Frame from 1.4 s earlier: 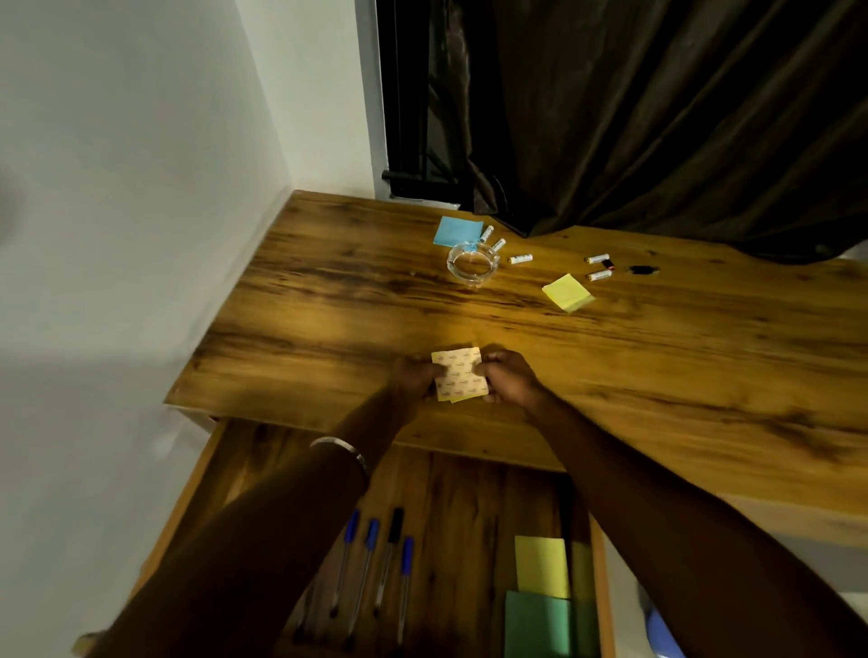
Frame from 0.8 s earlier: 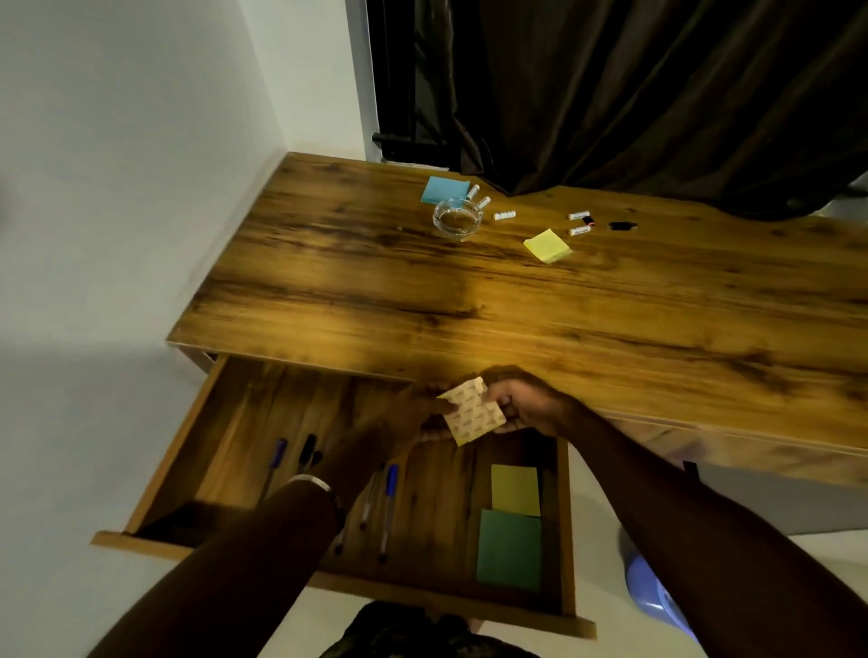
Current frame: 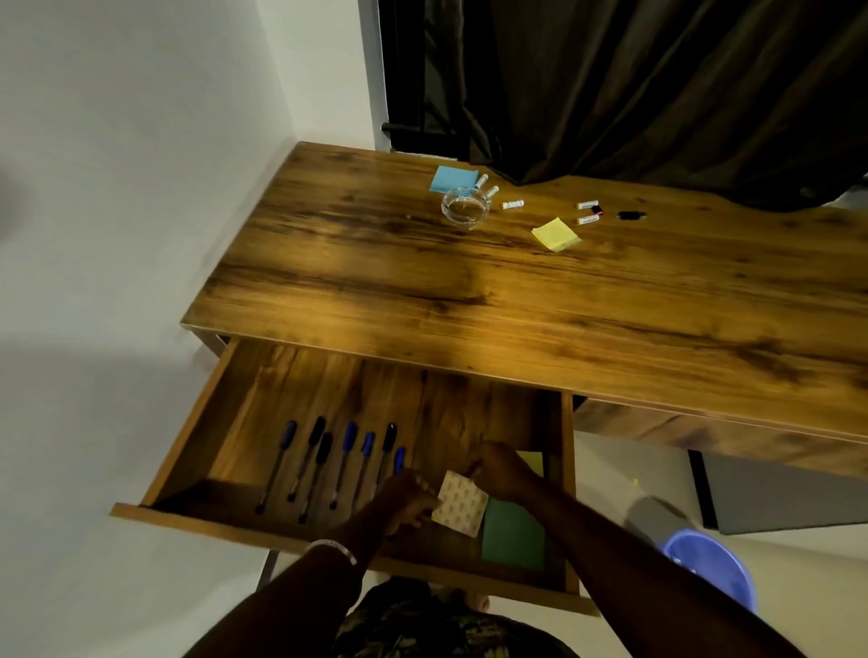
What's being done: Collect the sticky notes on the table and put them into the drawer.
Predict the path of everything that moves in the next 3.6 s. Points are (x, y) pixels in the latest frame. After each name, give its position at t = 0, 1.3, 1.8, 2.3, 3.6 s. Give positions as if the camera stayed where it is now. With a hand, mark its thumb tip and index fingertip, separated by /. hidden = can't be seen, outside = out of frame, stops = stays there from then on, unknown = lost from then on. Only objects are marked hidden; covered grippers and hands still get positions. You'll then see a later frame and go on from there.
patterned beige sticky note pad: (460, 503) (455, 529) stops
yellow sticky note pad: (556, 235) (556, 235) (556, 235) (551, 246) (530, 359)
left hand: (441, 506)/(430, 500) (531, 309)/(520, 315) (536, 242)/(535, 248) (536, 240)/(541, 239) (497, 341)/(497, 341)
right hand: (478, 474)/(467, 470) (553, 313)/(541, 311) (560, 254)/(567, 249) (556, 254)/(562, 258) (544, 339)/(551, 338)

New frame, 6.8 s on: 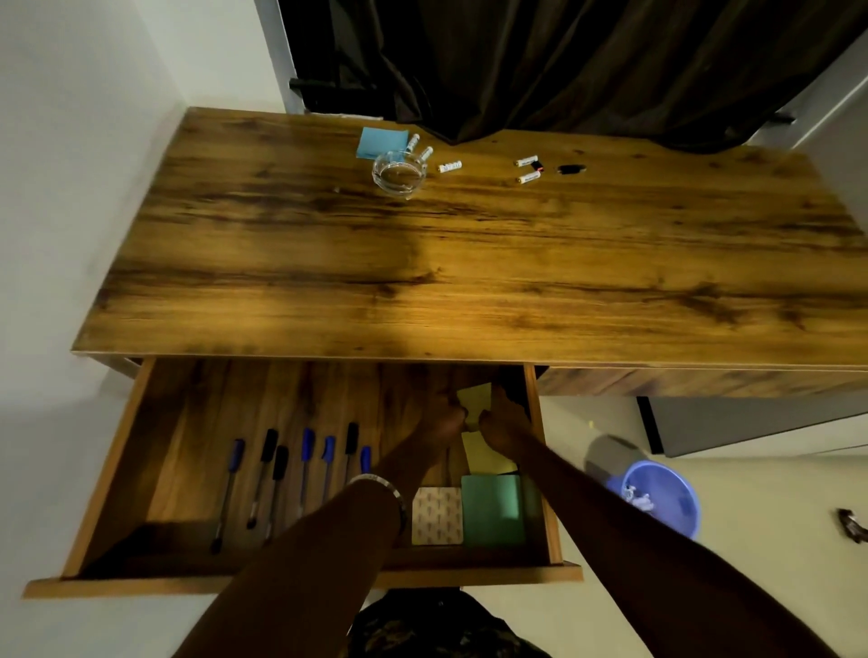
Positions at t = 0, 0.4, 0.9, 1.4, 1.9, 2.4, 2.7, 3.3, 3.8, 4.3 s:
right hand: (487, 419)/(500, 381) (473, 455)/(484, 411) unknown

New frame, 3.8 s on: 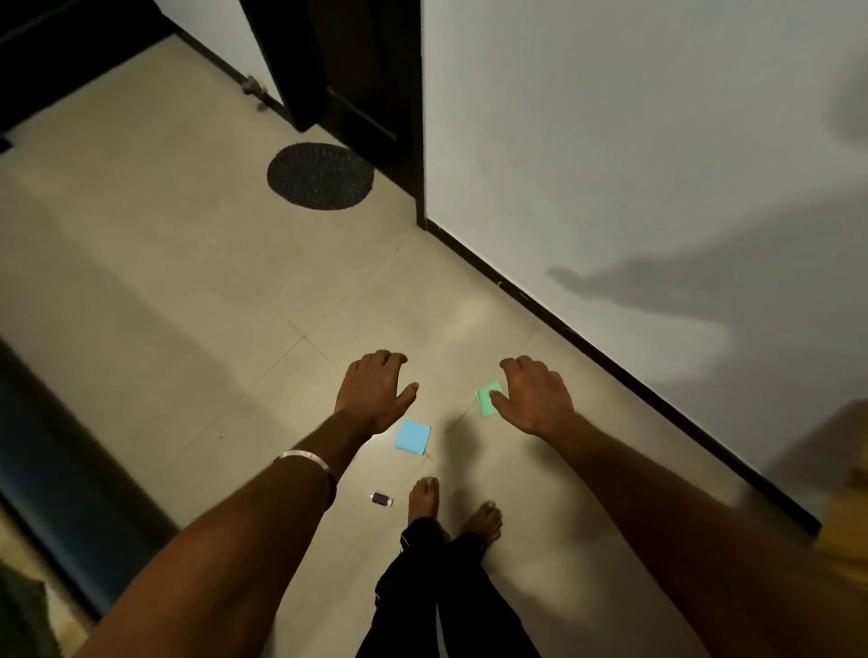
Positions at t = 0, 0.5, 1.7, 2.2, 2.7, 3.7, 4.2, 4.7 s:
blue sticky note pad: (414, 437) (414, 437) (416, 439) (442, 425) (488, 404) (500, 401) (551, 403) (550, 408)
left hand: (414, 383)/(402, 360) (403, 402)/(393, 390) (408, 436)/(404, 432) (432, 421)/(435, 420) (474, 412)/(474, 407) (494, 399)/(488, 396) (541, 400)/(540, 393) (541, 404)/(542, 402)
right hand: (492, 389)/(505, 369) (449, 409)/(459, 396) (423, 440)/(432, 435) (449, 431)/(449, 433) (505, 408)/(502, 409) (510, 402)/(514, 405) (561, 410)/(564, 411) (556, 412)/(558, 413)

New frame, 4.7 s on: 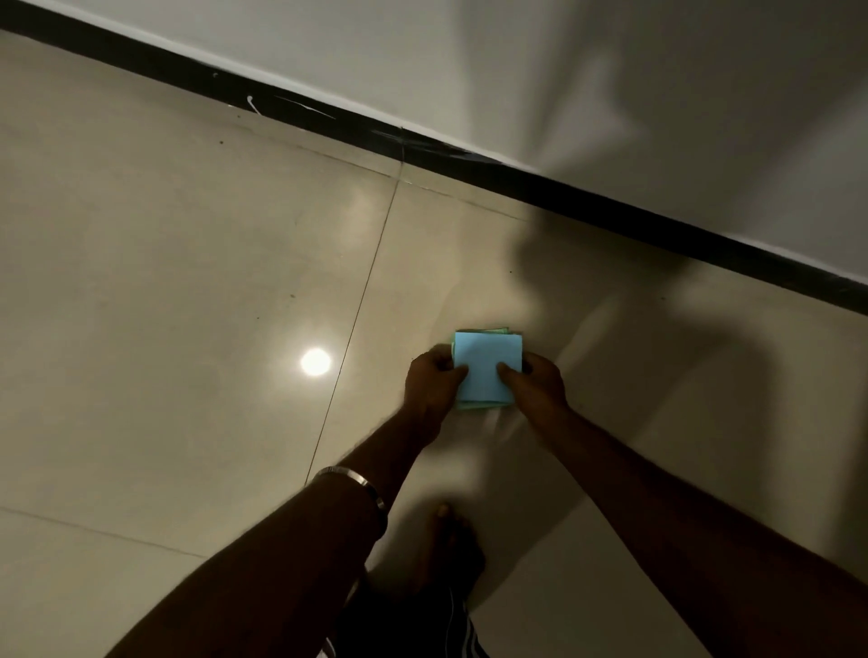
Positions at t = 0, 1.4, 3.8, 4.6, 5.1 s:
blue sticky note pad: (487, 366) (415, 507) outside outside hidden
green sticky note pad: (486, 373) (415, 509) outside outside hidden
left hand: (463, 367)/(465, 358) (369, 495)/(374, 475) outside outside unknown
right hand: (503, 365)/(507, 359) (442, 519)/(445, 474) outside outside unknown

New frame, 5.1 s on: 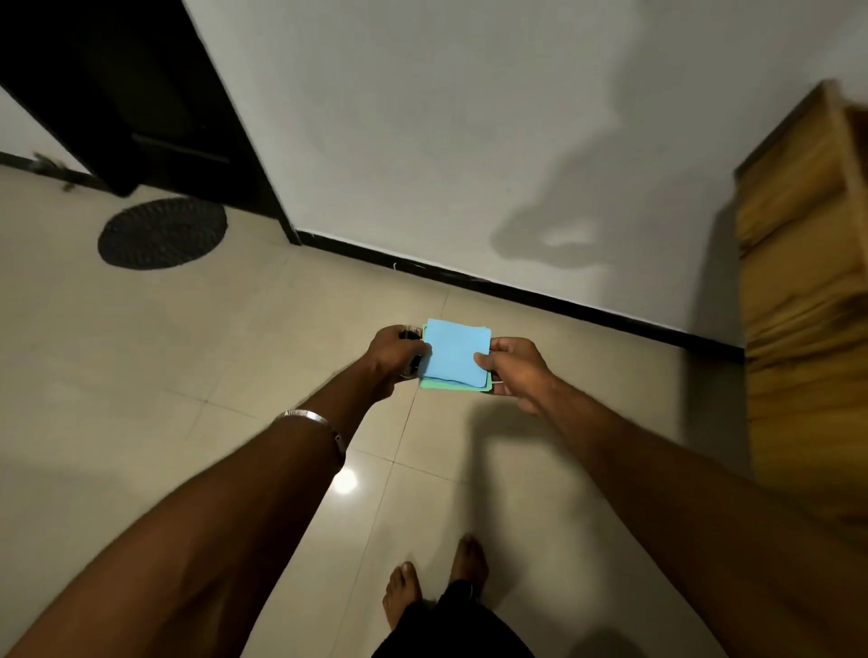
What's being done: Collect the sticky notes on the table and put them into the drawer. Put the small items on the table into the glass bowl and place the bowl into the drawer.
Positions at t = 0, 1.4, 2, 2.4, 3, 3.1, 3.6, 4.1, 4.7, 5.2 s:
blue sticky note pad: (456, 353) outside outside outside outside stops
green sticky note pad: (456, 362) outside outside outside outside outside outside stops
small black and silver gadget: (412, 350) outside outside outside outside outside outside outside outside outside
left hand: (427, 350)/(429, 341) outside outside outside outside outside outside outside outside outside
right hand: (477, 358)/(473, 350) outside outside outside outside outside outside outside outside outside

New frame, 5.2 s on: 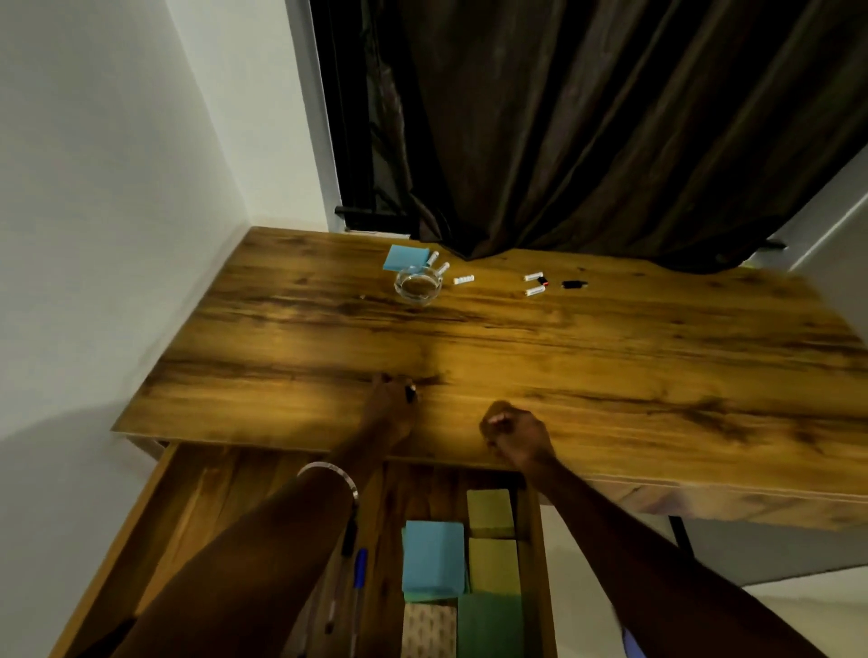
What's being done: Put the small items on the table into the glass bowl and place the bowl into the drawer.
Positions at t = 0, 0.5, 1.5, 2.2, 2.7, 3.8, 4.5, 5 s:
small black and silver gadget: (410, 392) (418, 369) (406, 375) stops
left hand: (415, 393)/(412, 391) (420, 376)/(410, 338) (414, 313)/(400, 287) (418, 299)/(405, 276) (411, 307)/(396, 288) (447, 343)/(441, 328) (527, 341)/(512, 332) (545, 300)/(538, 300)
right hand: (489, 431)/(486, 434) (478, 391)/(473, 387) (435, 301)/(447, 288) (427, 298)/(428, 281) (424, 303)/(423, 290) (525, 345)/(525, 322) (610, 341)/(599, 325) (600, 300)/(593, 289)

